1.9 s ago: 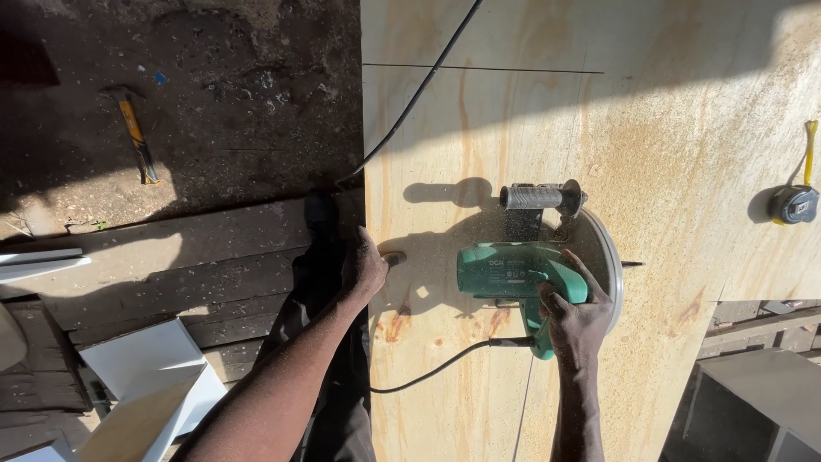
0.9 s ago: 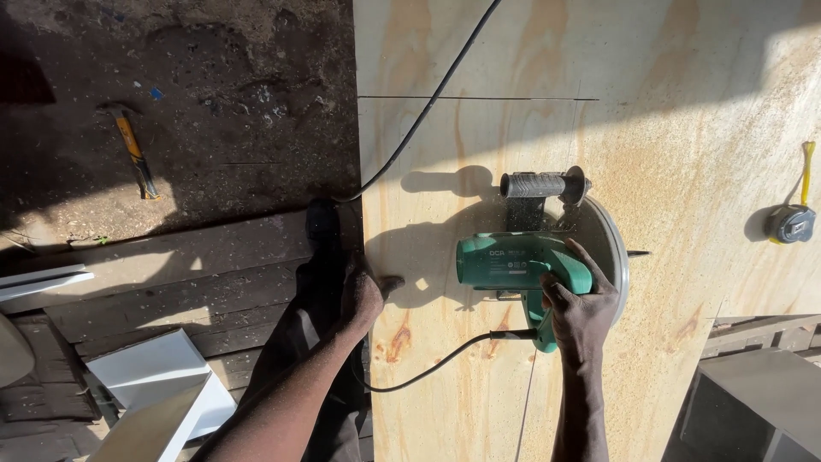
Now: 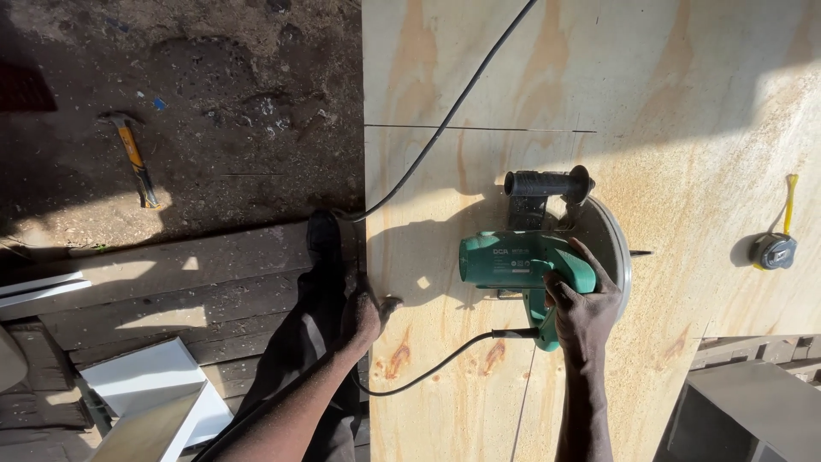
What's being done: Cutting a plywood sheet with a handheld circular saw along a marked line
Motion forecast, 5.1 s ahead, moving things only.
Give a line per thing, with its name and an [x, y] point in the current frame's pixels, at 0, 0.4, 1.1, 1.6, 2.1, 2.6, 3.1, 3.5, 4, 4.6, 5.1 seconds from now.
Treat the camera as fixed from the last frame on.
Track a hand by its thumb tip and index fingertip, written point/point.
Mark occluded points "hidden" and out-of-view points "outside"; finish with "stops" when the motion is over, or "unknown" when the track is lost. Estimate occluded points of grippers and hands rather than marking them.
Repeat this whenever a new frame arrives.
green circular saw: [549, 258] [548, 256] [552, 252] [552, 238] [556, 222] [559, 205] [562, 191] [563, 179] [567, 169] [575, 151] [607, 285]
left hand: [403, 297]/[384, 287] [378, 97]/[356, 111] [409, 101]/[393, 105] [410, 100]/[394, 106] [403, 103]/[388, 107] [405, 100]/[389, 107] [405, 98]/[388, 107] [399, 97]/[380, 106] [396, 101]/[380, 117] [398, 102]/[377, 122] [398, 96]/[378, 113]
right hand: [545, 278]/[569, 241] [543, 279]/[567, 241] [545, 272]/[570, 238] [549, 256]/[573, 220] [553, 234]/[575, 199] [559, 216]/[577, 181] [561, 196]/[577, 164] [563, 177]/[573, 153] [570, 163]/[585, 131] [575, 142]/[586, 111] [628, 277]/[653, 253]

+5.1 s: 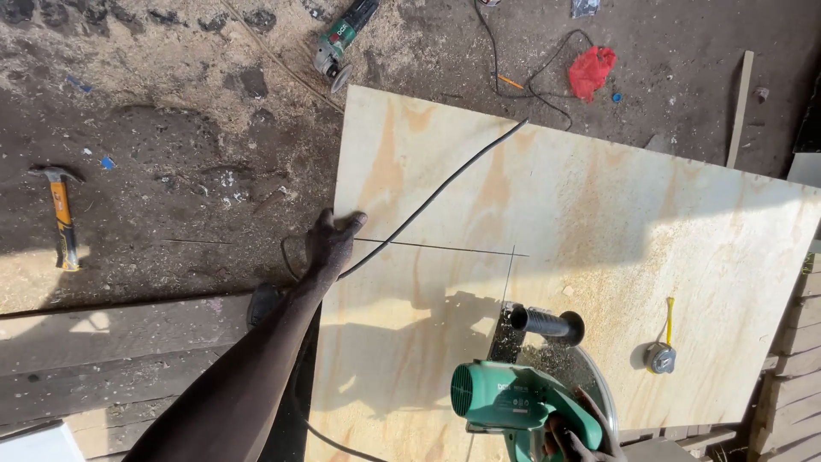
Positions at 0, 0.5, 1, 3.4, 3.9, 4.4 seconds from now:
green circular saw: [536, 395] [582, 406] [572, 417] stops
rectangular plywood panel: [395, 421] [395, 421] [395, 421] [403, 450] outside [383, 446]
left hand: [365, 213]/[344, 221] [361, 211]/[342, 216] [363, 212]/[344, 218] [334, 244]/[315, 247] [340, 297]/[309, 279] [341, 297]/[310, 278]
right hand: [553, 400]/[572, 378] [586, 421]/[608, 401] [421, 461]/[458, 454] unknown

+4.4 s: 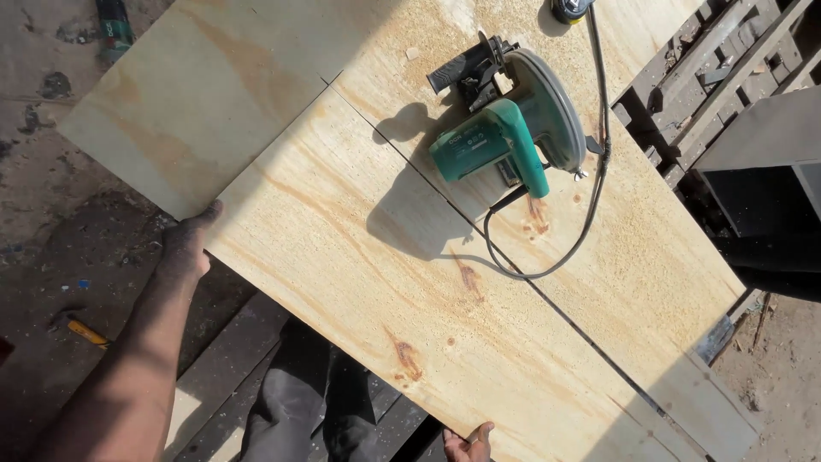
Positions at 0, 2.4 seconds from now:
left hand: [221, 201]/[201, 213] [310, 286]/[287, 311]
right hand: [492, 421]/[479, 419] [638, 172]/[654, 159]

